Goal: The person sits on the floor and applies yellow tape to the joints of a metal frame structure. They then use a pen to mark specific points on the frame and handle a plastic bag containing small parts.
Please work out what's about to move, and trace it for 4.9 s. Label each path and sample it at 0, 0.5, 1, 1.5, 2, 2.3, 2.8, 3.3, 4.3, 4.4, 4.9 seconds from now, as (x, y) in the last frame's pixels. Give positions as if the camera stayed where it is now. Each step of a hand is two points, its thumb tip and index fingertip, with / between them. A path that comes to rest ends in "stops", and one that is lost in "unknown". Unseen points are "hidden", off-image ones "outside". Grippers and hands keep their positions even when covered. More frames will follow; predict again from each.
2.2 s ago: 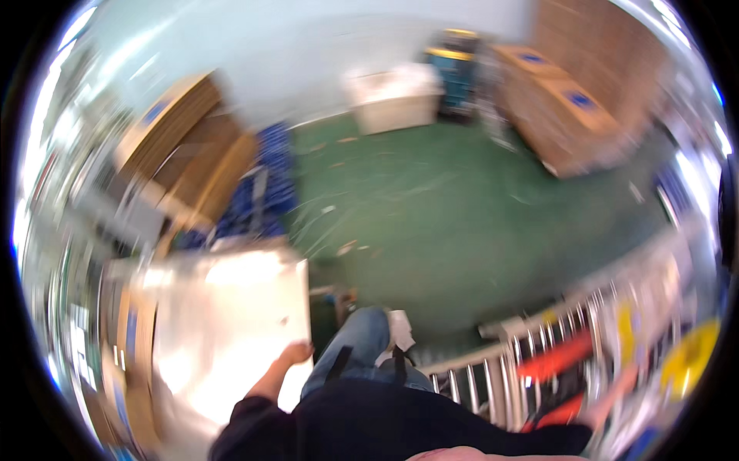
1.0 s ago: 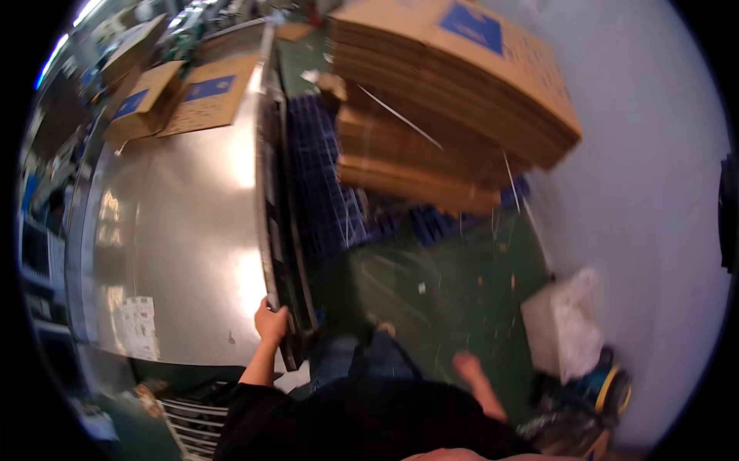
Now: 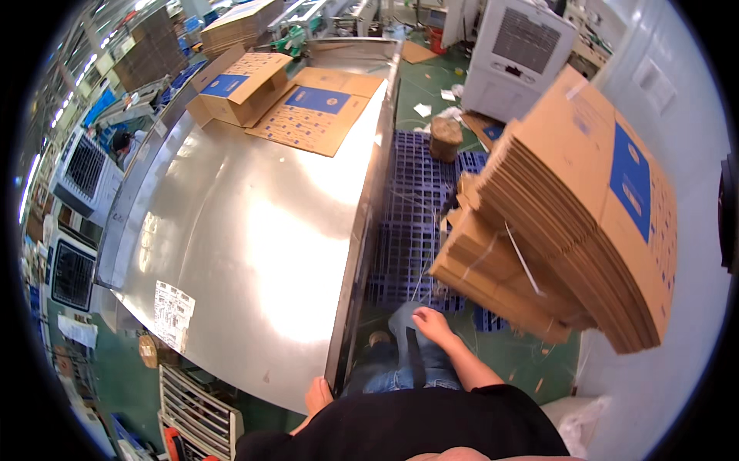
light blue utility knife: hidden (370, 65) (370, 65) (369, 77) (361, 78) (302, 125) (231, 286) (323, 457) outside outside outside
left hand: (324, 382)/(324, 381) (314, 226)/(308, 222) (320, 134)/(310, 127) (320, 142)/(311, 133) (320, 136)/(311, 127) (310, 144)/(306, 147) (250, 288)/(256, 281) (335, 454)/(332, 447) outside outside outside
right hand: (413, 317)/(415, 313) (347, 106)/(346, 116) (364, 93)/(369, 89) (371, 76)/(374, 75) (372, 89)/(372, 87) (317, 141)/(314, 142) (261, 294)/(262, 298) (316, 434)/(319, 432) outside outside outside

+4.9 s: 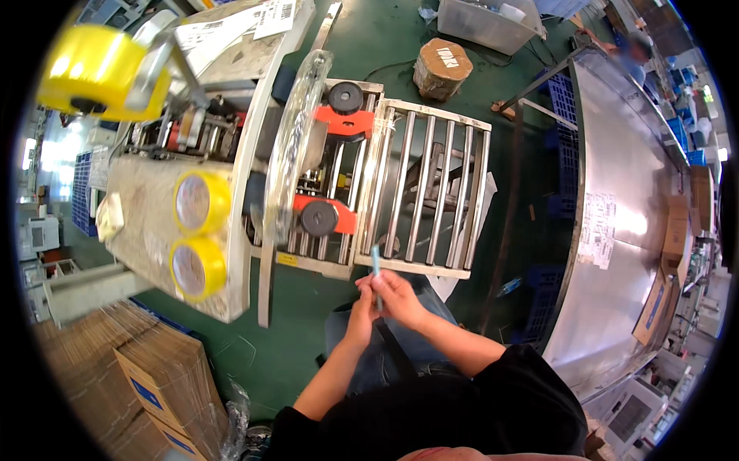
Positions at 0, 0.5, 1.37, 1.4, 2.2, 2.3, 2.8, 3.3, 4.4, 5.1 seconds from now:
light blue utility knife: (376, 274) (388, 117) (387, 115) (386, 115) (381, 122) (378, 124) (371, 161) (362, 227) (368, 316) (420, 313)
left hand: (363, 289)/(384, 298) (334, 337)/(332, 333) (340, 332)/(337, 326) (340, 332)/(337, 326) (345, 336)/(343, 332) (346, 336)/(344, 334) (343, 342)/(343, 339) (322, 346)/(323, 344) (358, 272)/(353, 269) (353, 244)/(352, 246)
right hand: (377, 275)/(365, 278) (389, 128)/(394, 124) (386, 126)/(390, 129) (384, 127)/(389, 128) (373, 135)/(380, 130) (373, 135)/(380, 132) (372, 172)/(374, 166) (361, 238)/(366, 230) (368, 324)/(374, 315) (416, 322)/(418, 314)

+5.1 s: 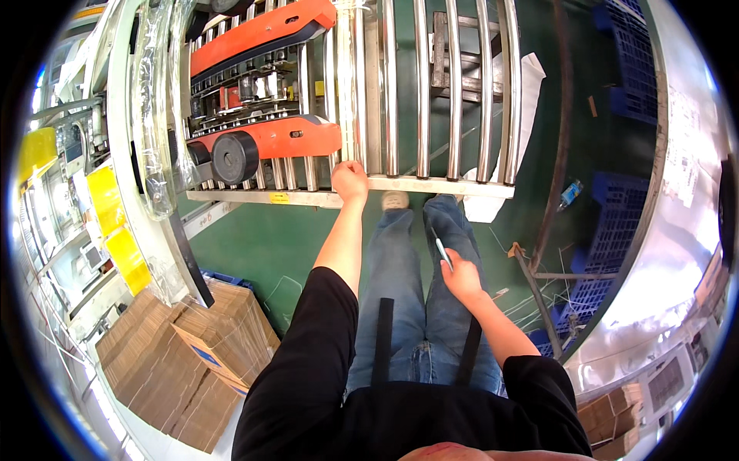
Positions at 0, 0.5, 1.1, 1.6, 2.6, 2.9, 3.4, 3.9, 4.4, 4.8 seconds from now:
light blue utility knife: (443, 254) (460, 231) (450, 114) (573, 3) (565, 148) (494, 203) (509, 249) (524, 275) (485, 46) outside
strip of clear tape: (348, 98) (352, 97) (376, 90) (502, 6) (432, 37) (409, 71) (409, 94) (406, 115) (408, 99) (419, 102)
left hand: (355, 163)/(355, 165) (362, 165)/(364, 166) (413, 146)/(414, 147) (392, 96)/(394, 95) (399, 21)/(396, 14) (398, 42)/(391, 43) (398, 57)/(391, 64) (396, 79)/(389, 83) (380, 102)/(384, 116) (392, 120)/(390, 128)
right hand: (444, 262)/(447, 249) (462, 242)/(464, 237) (434, 112)/(424, 128) (553, 16)/(549, 22) (527, 153)/(524, 174) (477, 211)/(470, 205) (477, 254)/(475, 266) (483, 290)/(473, 306) (480, 55)/(486, 56) outside

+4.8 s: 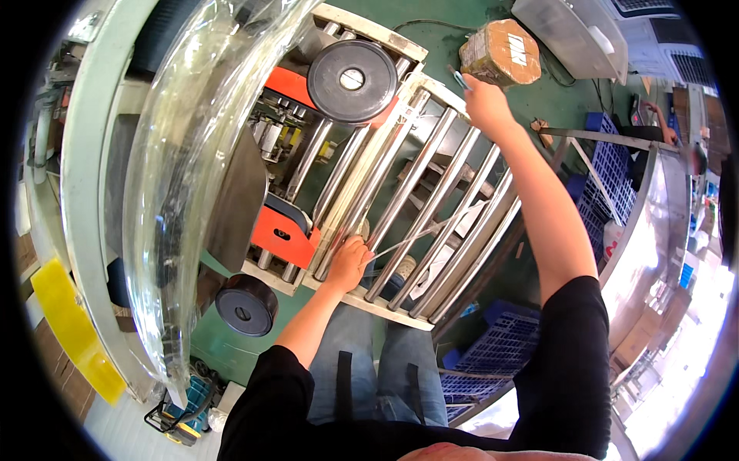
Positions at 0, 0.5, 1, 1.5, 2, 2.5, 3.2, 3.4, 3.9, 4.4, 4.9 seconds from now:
light blue utility knife: (462, 82) (422, 102) (407, 119) (433, 80) (442, 72) (453, 81) (397, 248) (398, 267) (416, 309) (409, 320) (415, 343)
strip of clear tape: (402, 244) (401, 243) (398, 244) (405, 241) (403, 241) (407, 241) (426, 226) stops
left hand: (372, 251)/(365, 255) (373, 251)/(366, 253) (371, 251)/(366, 253) (372, 249)/(367, 252) (372, 249)/(367, 252) (372, 249)/(368, 252) (398, 163)/(406, 142) (402, 109)/(407, 91) (356, 159)/(372, 138) (331, 202)/(349, 179) (319, 279)/(323, 252)
right hand: (466, 93)/(464, 85) (413, 120)/(424, 109) (409, 123)/(414, 123) (426, 93)/(431, 98) (427, 79)/(430, 83) (446, 97)/(454, 102) (391, 256)/(385, 257) (392, 274)/(386, 275) (409, 315)/(401, 316) (404, 331)/(397, 331) (410, 351)/(404, 352)

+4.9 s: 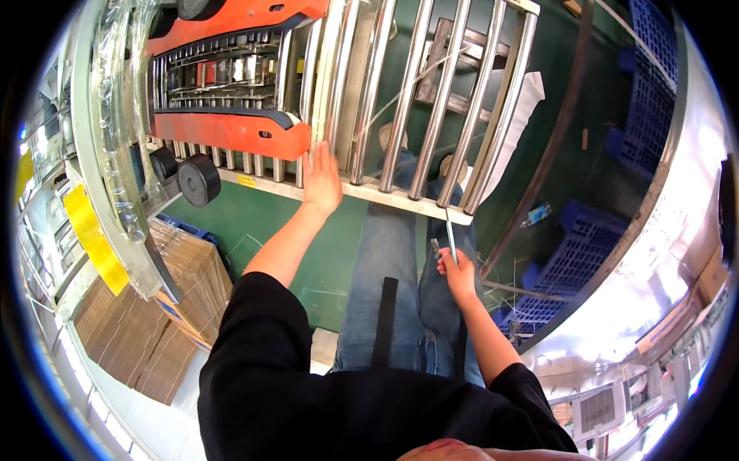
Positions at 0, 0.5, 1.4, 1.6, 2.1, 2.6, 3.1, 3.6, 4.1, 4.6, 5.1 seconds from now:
light blue utility knife: (451, 242) (474, 242) (474, 246) (477, 247) (518, 265) (524, 178) (389, 21) (384, 115) (509, 340) (535, 371) (523, 338)
strip of clear tape: (404, 92) (404, 92) (404, 88) (373, 65) (346, 109) (304, 114) (293, 239) (315, 220) (488, 338) (550, 354) (545, 339)
left hand: (332, 179)/(331, 152) (340, 157)/(348, 131) (354, 117)/(350, 110) (389, 122)/(381, 101) (295, 146)/(315, 153) (259, 169)/(278, 170) (256, 205)/(270, 214) (315, 265)/(317, 268) (467, 354)/(475, 340) (516, 353)/(519, 341) (547, 322)/(551, 309)
right hand: (446, 251)/(441, 254) (469, 253)/(463, 254) (467, 256)/(461, 257) (471, 257)/(465, 258) (508, 277)/(502, 276) (523, 196)/(524, 188) (405, 33)/(393, 22) (397, 121)/(398, 109) (488, 355)/(475, 352) (522, 377)/(505, 376) (519, 337)/(520, 333)

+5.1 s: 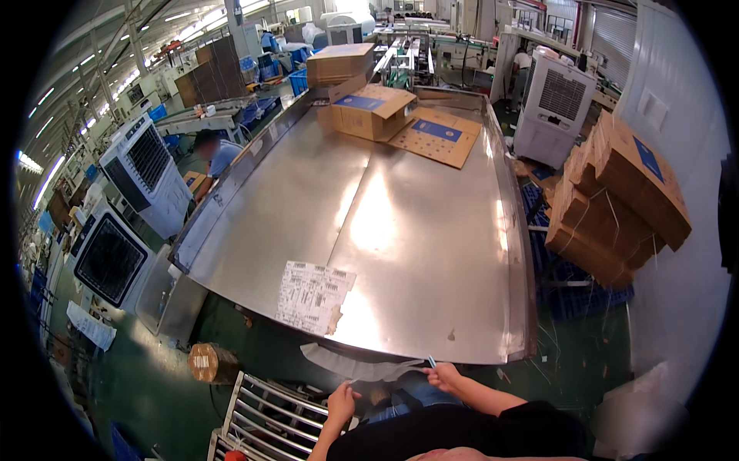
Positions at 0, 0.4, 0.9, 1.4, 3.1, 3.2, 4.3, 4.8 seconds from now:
strip of clear tape: (381, 376) (373, 355) hidden hidden hidden hidden hidden hidden
left hand: (351, 389)/(353, 383) (362, 366)/(362, 366) (353, 340)/(353, 339) (309, 312)/(312, 306) (179, 273)/(186, 276) (179, 271)/(187, 274) (145, 254)/(145, 253) (135, 244)/(135, 243)
right hand: (429, 369)/(427, 368) (478, 204)/(470, 203) (352, 341)/(344, 337) (322, 307)/(317, 309) (191, 276)/(190, 282) (190, 274)/(190, 279) (155, 257)/(151, 258) (147, 258)/(144, 261)

